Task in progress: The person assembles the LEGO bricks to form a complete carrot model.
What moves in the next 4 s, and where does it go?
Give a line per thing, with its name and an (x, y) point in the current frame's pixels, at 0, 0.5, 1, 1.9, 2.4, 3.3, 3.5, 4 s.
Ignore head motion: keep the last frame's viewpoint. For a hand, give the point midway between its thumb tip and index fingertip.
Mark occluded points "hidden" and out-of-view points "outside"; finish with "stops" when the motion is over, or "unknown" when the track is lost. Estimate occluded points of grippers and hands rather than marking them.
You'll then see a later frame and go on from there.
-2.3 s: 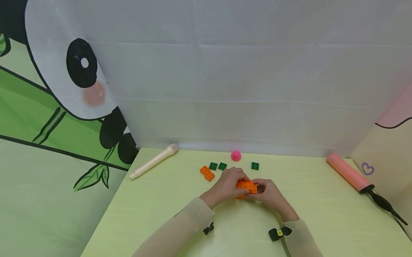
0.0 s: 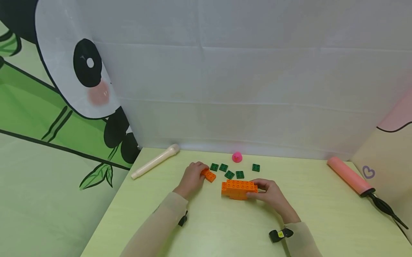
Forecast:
small orange LEGO brick: (205, 172) (206, 169) (230, 179) (235, 184) stops
left hand: (201, 171) (203, 168) (228, 180) (233, 184) (233, 185) (234, 185) (233, 185) (222, 179)

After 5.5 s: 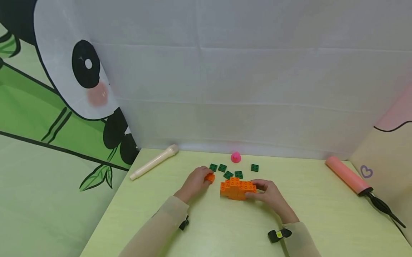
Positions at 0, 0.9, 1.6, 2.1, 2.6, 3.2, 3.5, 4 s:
small orange LEGO brick: (210, 178) (226, 163) (247, 171) (246, 175) (245, 175) (244, 175) (244, 176) (246, 172)
left hand: (207, 177) (223, 163) (243, 171) (242, 175) stops

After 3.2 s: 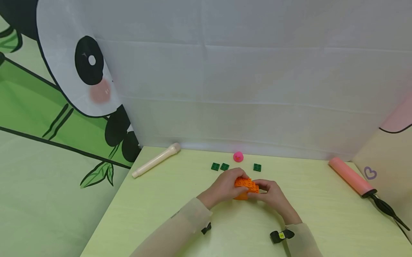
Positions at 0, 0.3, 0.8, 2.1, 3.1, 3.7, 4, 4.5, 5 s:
orange LEGO carrot body: (242, 191) (242, 192) (241, 191) (243, 183) (243, 183) (242, 188) (241, 194) stops
small green LEGO brick: hidden hidden hidden (228, 171) (226, 163) (243, 168) (250, 180) (251, 185) (251, 186)
left hand: (241, 184) (241, 184) (242, 182) (224, 171) (223, 164) (239, 169) (245, 180) (245, 186) (244, 187)
right hand: (241, 189) (241, 188) (242, 187) (245, 180) (244, 180) (242, 186) (241, 190) stops

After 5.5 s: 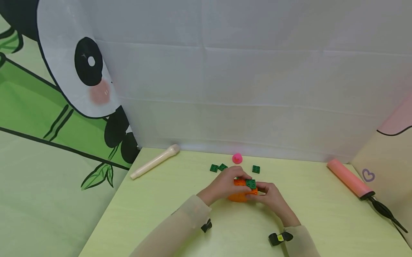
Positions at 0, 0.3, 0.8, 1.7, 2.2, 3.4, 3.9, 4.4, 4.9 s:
small green LEGO brick: (223, 167) (223, 167) (223, 169) (223, 173) (223, 174) (223, 169) (231, 177) stops
left hand: (245, 184) (246, 183) (224, 165) (219, 174) (219, 174) (220, 170) (228, 177) stops

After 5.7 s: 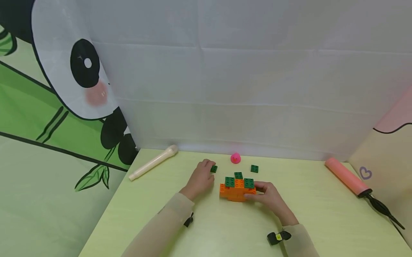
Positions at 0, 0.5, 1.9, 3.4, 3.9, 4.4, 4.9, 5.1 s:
small green LEGO brick: (214, 168) (213, 172) (213, 173) (235, 169) (240, 176) stops
left hand: (209, 169) (206, 174) (208, 173) (230, 169) (235, 176) (235, 179) stops

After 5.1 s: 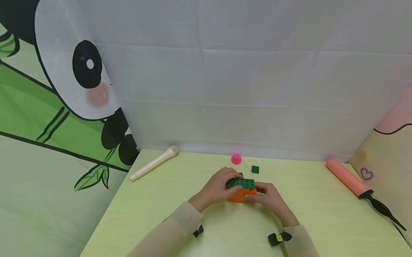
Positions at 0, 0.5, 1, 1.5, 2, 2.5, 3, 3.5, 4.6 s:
left hand: (237, 183) (236, 184) (235, 186) (236, 186) (235, 186) (233, 188) (233, 190) (234, 190) (224, 191)

